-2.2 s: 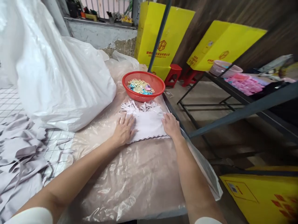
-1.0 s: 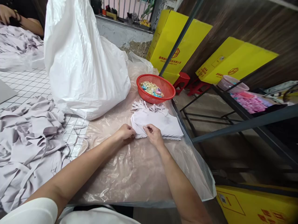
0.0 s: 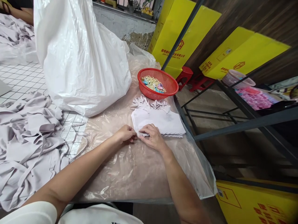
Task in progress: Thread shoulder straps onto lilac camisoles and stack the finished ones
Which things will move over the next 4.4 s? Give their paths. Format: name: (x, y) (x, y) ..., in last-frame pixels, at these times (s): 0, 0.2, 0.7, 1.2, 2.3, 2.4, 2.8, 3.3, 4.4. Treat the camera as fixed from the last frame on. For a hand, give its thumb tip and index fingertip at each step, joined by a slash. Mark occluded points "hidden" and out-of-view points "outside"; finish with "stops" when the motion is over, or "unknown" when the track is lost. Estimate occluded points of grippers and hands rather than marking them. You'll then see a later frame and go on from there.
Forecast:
left hand: (136, 132)/(135, 134) (135, 122)/(132, 125) (137, 115)/(136, 117) (136, 131)/(133, 133) (134, 133)/(134, 134) (134, 133)/(134, 134) (135, 132)/(134, 134) (135, 125)/(133, 127) (141, 128)/(138, 132)
right hand: (139, 134)/(139, 132) (154, 123)/(153, 119) (162, 118)/(164, 113) (140, 133)/(138, 129) (137, 136)/(138, 126) (137, 135)/(139, 126) (137, 135)/(140, 125) (150, 123)/(148, 126) (146, 124)/(143, 124)

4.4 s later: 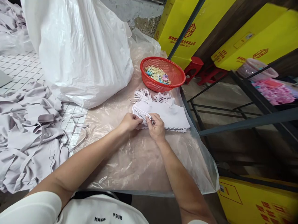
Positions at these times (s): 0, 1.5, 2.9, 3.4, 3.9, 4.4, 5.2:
left hand: (142, 121)/(139, 125) (137, 120)/(139, 120) (138, 128)/(137, 130) (145, 123)/(148, 116) (142, 126)/(143, 116) (37, 137)/(41, 129) (87, 155)/(93, 144)
right hand: (147, 117)/(144, 117) (155, 110)/(153, 112) (150, 114)/(149, 114) (136, 132)/(138, 120) (166, 116)/(167, 111) (62, 154)/(66, 151) (174, 144)/(167, 156)

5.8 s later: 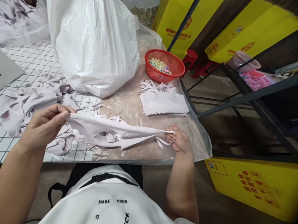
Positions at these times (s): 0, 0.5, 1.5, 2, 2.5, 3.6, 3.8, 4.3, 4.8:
lilac camisole with scalloped hem: (116, 132) (116, 137) (122, 77) (146, 94) (106, 132) (112, 140) (110, 140) (119, 144) (140, 124)
left hand: (71, 112)/(68, 116) (95, 113)/(90, 115) unknown
right hand: (170, 121)/(172, 133) (115, 138)/(119, 133) (181, 65)/(179, 65) (169, 102)/(171, 102) (144, 146)/(142, 149) (143, 145)/(146, 150) (139, 146)/(143, 150) (155, 137)/(158, 141) (175, 123)/(176, 125)

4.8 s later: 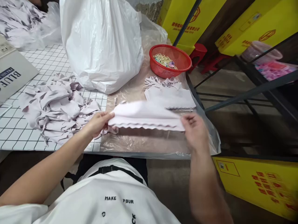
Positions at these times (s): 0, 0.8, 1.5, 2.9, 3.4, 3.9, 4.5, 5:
lilac camisole with scalloped hem: (145, 117) (133, 135) (133, 135) (135, 135) (131, 136) (129, 135) (132, 135) (132, 135)
left hand: (118, 112)/(113, 119) (108, 125)/(107, 121) (127, 134)/(130, 123) (125, 135)/(128, 122) (122, 131)/(125, 123) (124, 120)/(125, 122) (122, 126)/(121, 126) (124, 126)/(124, 128)
right hand: (180, 116)/(182, 118) (157, 131)/(157, 124) (126, 101)/(127, 102) (131, 166)/(129, 170) (133, 125)/(134, 128) (126, 112)/(128, 114) (126, 119)/(127, 122) (127, 122)/(130, 126)

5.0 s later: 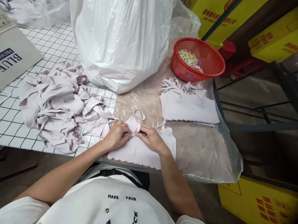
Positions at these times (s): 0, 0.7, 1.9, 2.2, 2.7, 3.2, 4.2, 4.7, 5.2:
lilac camisole with scalloped hem: (140, 148) (139, 149) (144, 148) (147, 150) (156, 153) (146, 147) (144, 145) (152, 153) (153, 154)
left hand: (131, 135)/(131, 137) (130, 135)/(128, 137) (141, 101)/(138, 103) (149, 122)/(154, 120) (159, 160)/(168, 152) (158, 160)/(168, 153) (159, 161)/(169, 153) (174, 140)/(174, 138) (180, 145)/(173, 145)
right hand: (136, 133)/(139, 138) (132, 132)/(133, 136) (167, 142)/(166, 143) (169, 131)/(165, 126) (201, 110)/(198, 111) (179, 139)/(180, 140) (181, 140)/(179, 137) (189, 131)/(186, 132) (184, 133)/(182, 129)

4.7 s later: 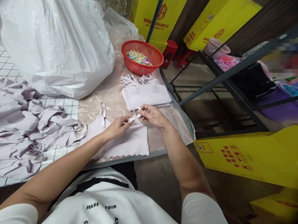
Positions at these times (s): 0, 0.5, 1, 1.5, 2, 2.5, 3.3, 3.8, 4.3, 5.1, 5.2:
left hand: (133, 123)/(136, 122) (135, 124)/(134, 127) (151, 101)/(149, 105) (159, 107)/(160, 109) (160, 100)/(157, 107) (157, 98)/(158, 101) (147, 101)/(146, 105) (130, 130)/(128, 128) (135, 122)/(136, 125) (127, 131)/(126, 132) (126, 130)/(127, 132)
right hand: (137, 110)/(140, 113) (135, 113)/(138, 112) (142, 105)/(146, 101) (156, 94)/(156, 99) (160, 102)/(157, 103) (165, 91)/(158, 100) (146, 111)/(144, 113) (135, 123)/(133, 122) (135, 121)/(133, 122) (132, 125)/(134, 128) (132, 126)/(134, 129)

